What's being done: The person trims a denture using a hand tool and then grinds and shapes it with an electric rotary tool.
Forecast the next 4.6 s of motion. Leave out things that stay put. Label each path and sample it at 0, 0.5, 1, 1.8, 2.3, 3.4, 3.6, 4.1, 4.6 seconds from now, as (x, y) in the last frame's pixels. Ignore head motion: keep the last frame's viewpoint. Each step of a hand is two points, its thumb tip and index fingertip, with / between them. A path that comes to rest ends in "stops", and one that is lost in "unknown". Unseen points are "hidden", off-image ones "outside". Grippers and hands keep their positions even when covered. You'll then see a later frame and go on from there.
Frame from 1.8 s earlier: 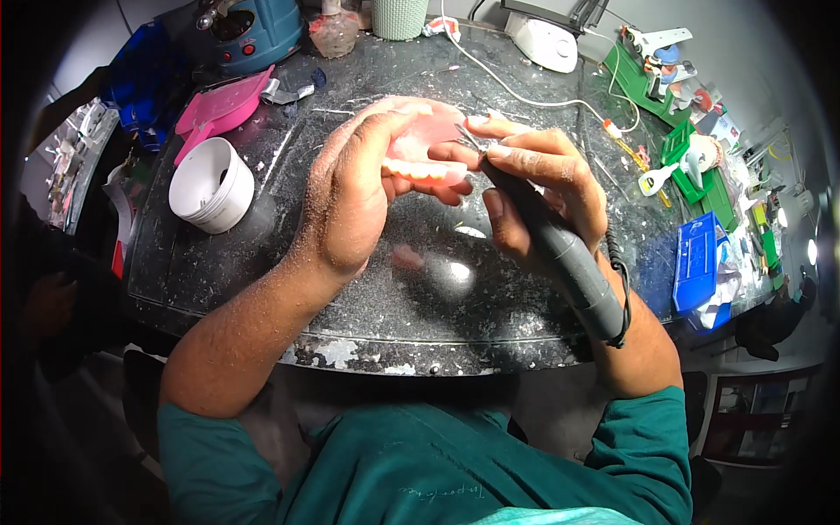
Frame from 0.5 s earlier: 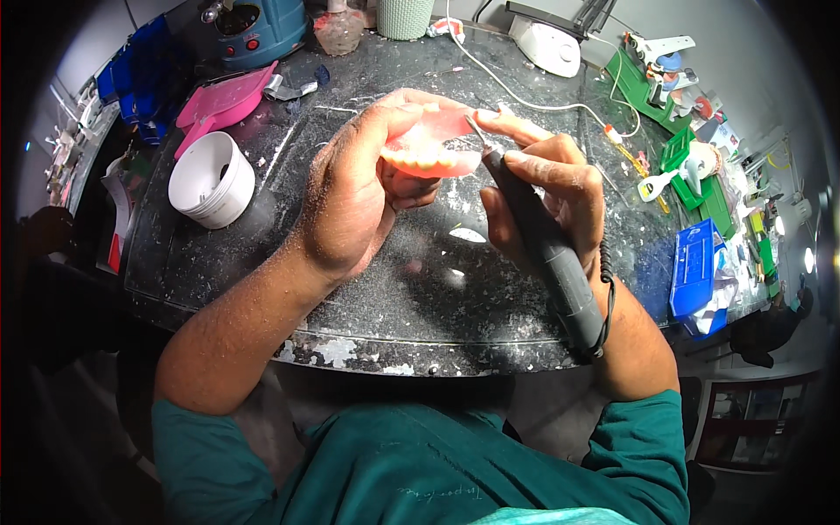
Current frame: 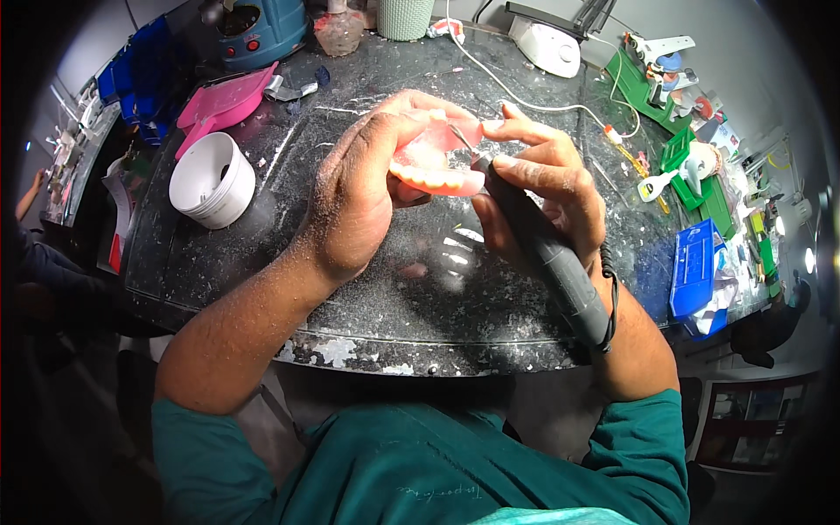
pink denture: (436, 157) (444, 158) (463, 154) (456, 137) (465, 131) (482, 133) (483, 134) (483, 142) (464, 127)
dark grey electric rotary handpiece: (551, 251) (567, 245) (563, 243) (575, 229) (579, 228) (584, 211) (581, 204) (584, 207) (593, 237)
left hand: (415, 105)/(465, 115) (430, 104)/(470, 110) (453, 129)/(480, 110) (438, 142)/(479, 119) (456, 125)/(447, 98) (451, 132)/(465, 111) (453, 128)/(458, 118) (466, 144)/(449, 143) (460, 141)/(456, 117)
right hand: (474, 187)/(500, 166) (494, 184)/(537, 151) (485, 178)/(531, 148) (496, 162)/(532, 128) (493, 160)/(536, 117) (523, 139)/(539, 110) (519, 141)/(535, 112) (518, 141)/(530, 116) (523, 166)/(543, 117)

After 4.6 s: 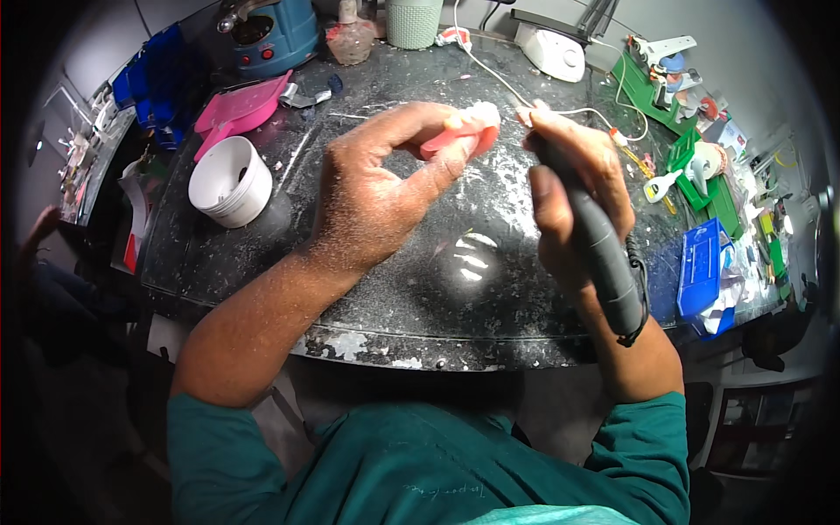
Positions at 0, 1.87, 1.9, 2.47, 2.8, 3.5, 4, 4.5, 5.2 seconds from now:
dark grey electric rotary handpiece: (593, 232) (564, 260) (564, 261) (570, 261) (570, 258) (574, 259) (565, 258) (572, 260) (565, 258)
left hand: (465, 144)/(461, 121) (459, 153)/(459, 122) (458, 153)/(459, 121) (445, 151)/(455, 116) (447, 149)/(464, 110) (445, 153)/(455, 122) stops
right hand: (525, 166)/(541, 119) (489, 193)/(514, 161) (489, 195)/(513, 163) (493, 197)/(513, 165) (496, 194)/(518, 165) (499, 199)/(520, 169) (489, 200)/(510, 170) stops

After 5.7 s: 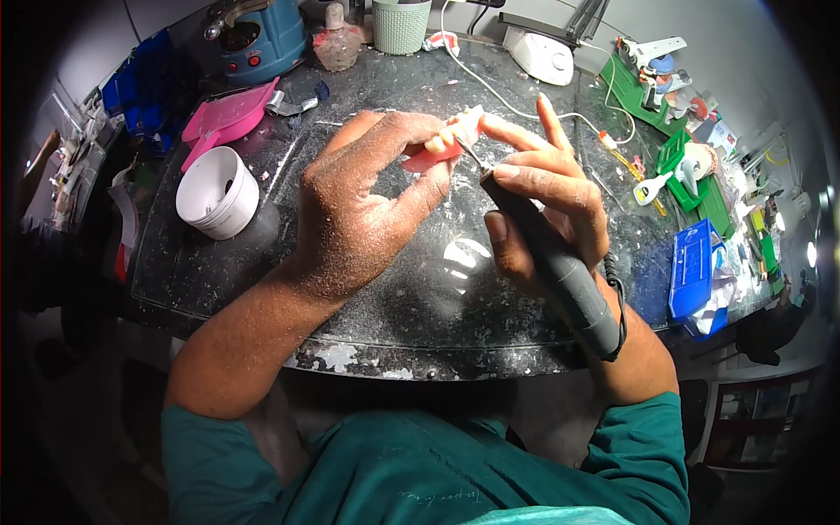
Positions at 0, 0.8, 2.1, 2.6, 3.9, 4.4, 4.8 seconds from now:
pink denture: (446, 139) (448, 138) (460, 130) stops
dark grey electric rotary handpiece: (556, 262) (557, 268) (595, 222) (571, 250) stops
left hand: (434, 164)/(446, 131) (440, 164)/(437, 127) (446, 152)/(440, 118) (444, 150)/(437, 121) (443, 151)/(431, 124) stops
right hand: (487, 207)/(513, 171) (486, 206)/(507, 170) (525, 147)/(546, 104) (502, 199)/(526, 159) stops

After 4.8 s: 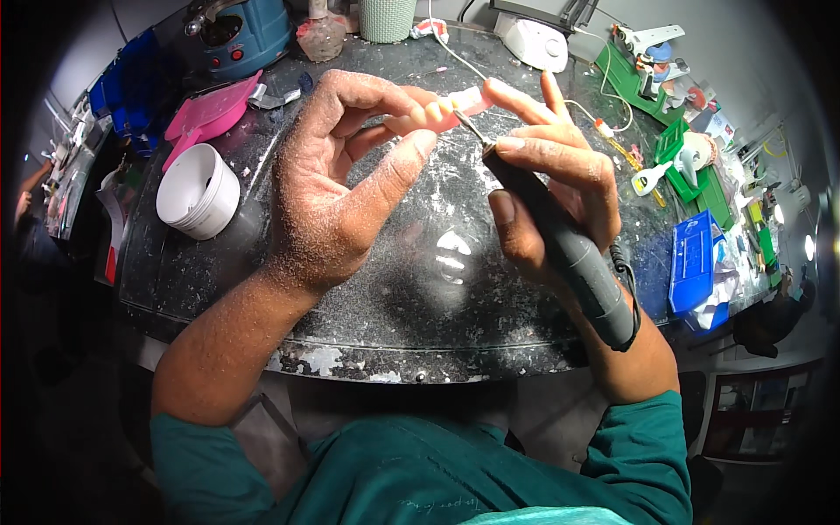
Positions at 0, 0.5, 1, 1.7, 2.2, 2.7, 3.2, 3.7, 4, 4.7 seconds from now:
pink denture: (442, 112) (439, 112) (440, 110) (440, 111) (438, 110) (436, 111) (440, 111) (443, 112) (426, 104) (440, 130)
dark grey electric rotary handpiece: (567, 243) (573, 245) (573, 243) (583, 241) (585, 242) (585, 240) (583, 243) (581, 244) (588, 229) (583, 214)
left hand: (424, 142)/(407, 106) (422, 142)/(409, 106) (421, 143)/(405, 104) (418, 145)/(408, 107) (414, 140)/(402, 101) (409, 143)/(405, 102) (417, 143)/(404, 104) (421, 146)/(405, 106) (413, 120)/(400, 87) (406, 106)/(427, 97)
right hand: (493, 184)/(520, 140) (493, 189)/(519, 143) (495, 183)/(526, 143) (501, 179)/(531, 139) (507, 183)/(533, 140) (503, 181)/(532, 139) (499, 182)/(524, 143) (495, 185)/(522, 143) (506, 166)/(531, 119) (510, 147)/(531, 104)

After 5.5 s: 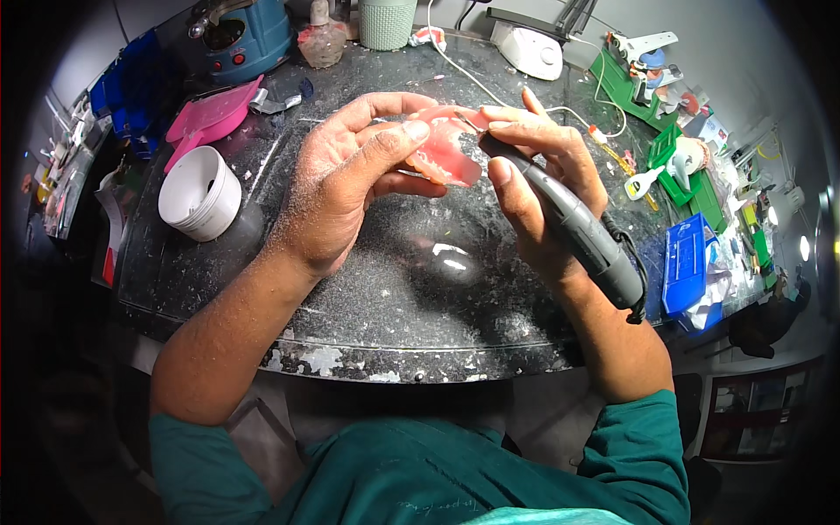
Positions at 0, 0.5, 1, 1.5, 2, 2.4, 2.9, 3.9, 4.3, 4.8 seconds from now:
pink denture: (440, 144) (440, 144) (446, 135) (442, 130) (442, 129) (442, 129) (441, 136) (440, 120) stops
dark grey electric rotary handpiece: (572, 218) (573, 215) (583, 215) (563, 216) (554, 224) (548, 227) (546, 228) (560, 224) stops
left hand: (411, 118)/(433, 105) (414, 120)/(433, 106) (425, 136)/(433, 100) (426, 134)/(428, 95) (421, 133)/(427, 97) (425, 131)/(427, 96) (423, 136)/(430, 95) (418, 138)/(430, 89) unknown
right hand: (492, 165)/(504, 125) (491, 164)/(502, 124) (508, 156)/(523, 114) (477, 170)/(493, 126) (467, 171)/(490, 131) (459, 179)/(475, 139) (462, 177)/(482, 135) (482, 165)/(503, 121) (492, 162)/(507, 124) (489, 161)/(505, 125)

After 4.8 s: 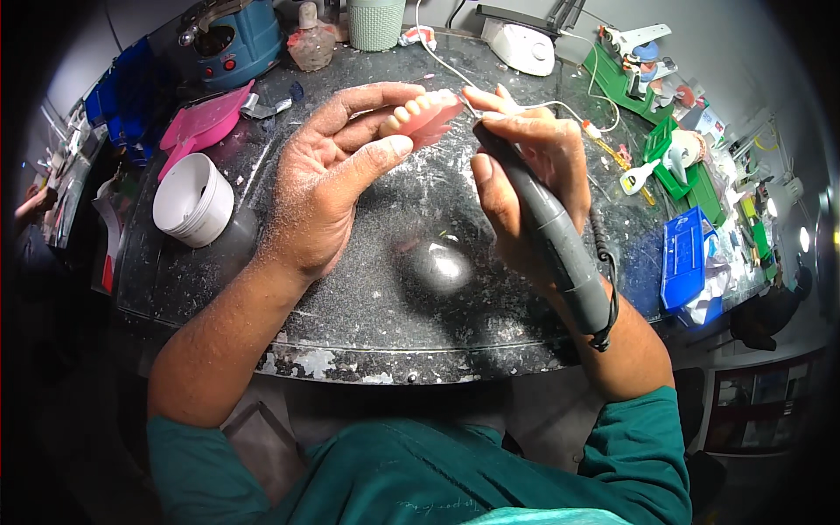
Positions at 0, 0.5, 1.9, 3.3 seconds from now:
pink denture: (425, 117) (424, 118) (426, 127) (410, 128)
dark grey electric rotary handpiece: (551, 226) (545, 224) (538, 220) (548, 148)
left hand: (402, 141)/(409, 90) (404, 141)/(411, 91) (405, 138)/(409, 88) (400, 111)/(412, 110)
right hand: (476, 159)/(491, 122) (468, 163)/(486, 120) (450, 172)/(471, 126) (477, 110)/(473, 92)

